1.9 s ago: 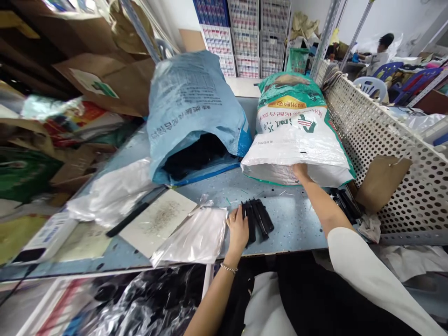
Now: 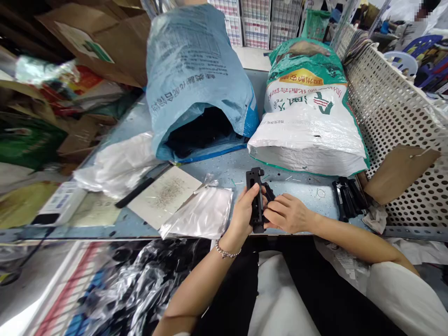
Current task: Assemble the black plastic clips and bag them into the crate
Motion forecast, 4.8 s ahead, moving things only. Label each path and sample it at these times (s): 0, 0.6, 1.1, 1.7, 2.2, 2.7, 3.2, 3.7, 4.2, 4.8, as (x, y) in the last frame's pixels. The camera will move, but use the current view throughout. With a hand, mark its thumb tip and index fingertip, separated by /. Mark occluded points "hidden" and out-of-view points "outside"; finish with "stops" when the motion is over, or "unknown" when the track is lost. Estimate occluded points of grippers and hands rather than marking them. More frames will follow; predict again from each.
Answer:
bunch of black plastic clips: (255, 198) (263, 199) (266, 199) stops
bunch of black plastic clips: hidden hidden hidden (273, 198) (265, 196) (265, 202) (254, 194) (253, 199) stops
right hand: (264, 228)/(265, 217) (269, 152)/(268, 154) unknown

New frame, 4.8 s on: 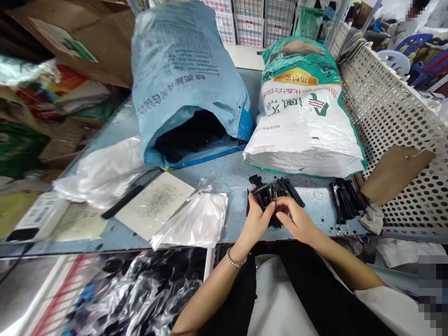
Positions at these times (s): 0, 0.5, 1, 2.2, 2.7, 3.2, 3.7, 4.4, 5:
bunch of black plastic clips: (262, 197) (265, 202) (259, 203) (244, 217) (228, 223) (214, 221) (232, 211) (217, 230) (131, 279)
small clear plastic bag: hidden hidden hidden hidden hidden hidden (204, 218) (197, 227) (125, 274)
left hand: (274, 204)/(261, 189) (270, 217)/(257, 186) (266, 209)/(252, 186) (245, 213)/(241, 197) (225, 215)/(226, 201) (201, 225)/(199, 208) (210, 219)/(205, 225) (191, 237)/(199, 217) (141, 305)/(145, 284)
right hand: (276, 216)/(271, 204) (278, 197)/(277, 192) (272, 204)/(272, 215) (256, 202)/(259, 202) (238, 249)/(248, 244) (221, 248)/(224, 226) (240, 226)/(242, 226) (229, 224)/(213, 241) (226, 254)/(225, 236)

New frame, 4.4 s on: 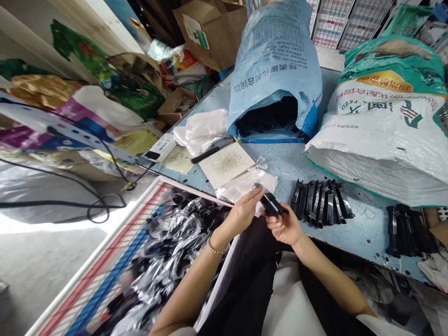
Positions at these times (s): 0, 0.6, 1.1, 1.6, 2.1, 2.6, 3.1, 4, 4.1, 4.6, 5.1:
bunch of black plastic clips: (313, 202) (313, 202) (313, 202) (313, 202) (313, 202) (313, 202) (310, 202) (268, 208) (269, 208) (285, 206) (298, 204)
bunch of black plastic clips: (299, 199) (299, 199) (288, 204) (283, 200) (266, 207) (243, 207) hidden hidden hidden hidden hidden
bunch of black plastic clips: (271, 203) (210, 211) hidden hidden hidden hidden hidden hidden hidden hidden hidden
small clear plastic bag: (258, 194) (209, 206) hidden hidden hidden hidden hidden hidden hidden hidden hidden
small clear plastic bag: hidden hidden hidden (253, 192) (255, 191) (240, 202) hidden hidden hidden hidden hidden
small clear plastic bag: hidden hidden hidden hidden hidden hidden hidden (256, 191) (256, 191) (267, 190) (278, 188)
left hand: (251, 201)/(262, 187) (213, 233)/(217, 220) (232, 207)/(234, 205) (253, 190)/(252, 194) (243, 196)/(253, 181) (244, 229)/(250, 216) (213, 213)/(215, 217) (248, 191)/(253, 188) (248, 192)/(254, 187) (267, 209)/(280, 194) (273, 207)/(279, 191)
right hand: (279, 203)/(265, 212) (276, 226)/(275, 212) (300, 212)/(296, 201) (286, 208)/(283, 211) (271, 210)/(267, 214) (292, 216)/(286, 207) (312, 190)/(300, 188) (271, 217)/(268, 221) (270, 217)/(267, 221) (283, 212)/(275, 212) (297, 211)/(286, 211)

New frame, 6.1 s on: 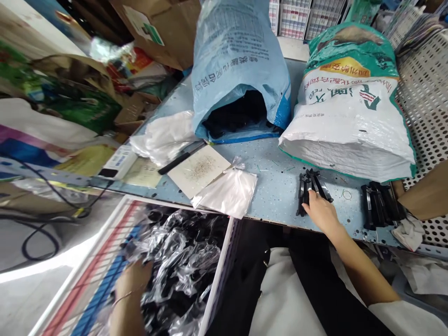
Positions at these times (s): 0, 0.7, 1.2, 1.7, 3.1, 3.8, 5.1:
bunch of black plastic clips: (305, 191) (269, 203) (249, 206) (245, 207) hidden hidden hidden
bunch of black plastic clips: (322, 187) (322, 187) (322, 187) (322, 187) (319, 187) (268, 197) (253, 199)
small clear plastic bag: hidden hidden hidden hidden hidden (233, 193) (251, 193)
left hand: (160, 250)/(158, 254) (230, 193)/(228, 198) (225, 195)/(223, 195) (220, 195)/(220, 196) (160, 269)/(162, 272) (231, 191)/(229, 199) (260, 227)/(269, 213)
right hand: (306, 204)/(310, 195) (273, 208)/(269, 212) (255, 211)/(245, 216) (252, 213)/(243, 217) (327, 198)/(328, 193) (273, 209)/(270, 212) (259, 213)/(257, 212)

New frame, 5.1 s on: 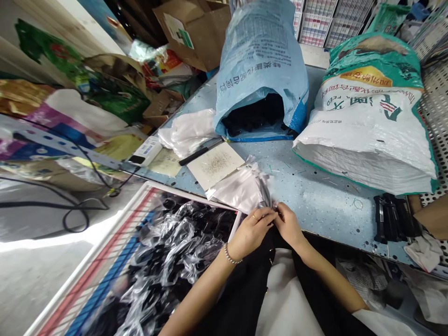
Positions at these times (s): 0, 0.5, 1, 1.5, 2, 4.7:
green and white woven sack: (369, 113) (369, 113) (362, 118) (330, 139) (336, 133) (328, 149)
right hand: (269, 212)/(267, 210) (284, 211)/(280, 205) (384, 139)/(377, 134) (323, 186)/(321, 185) (384, 160)/(369, 163) unknown

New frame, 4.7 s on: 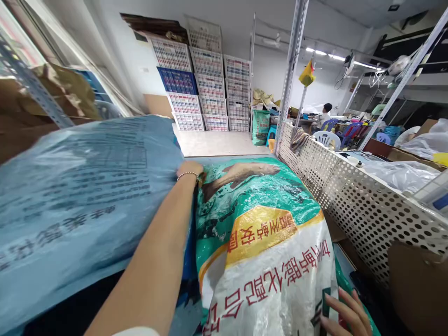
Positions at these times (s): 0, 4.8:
green and white woven sack: (262, 247) (257, 214)
left hand: (212, 159)/(207, 161) (123, 171)/(148, 180)

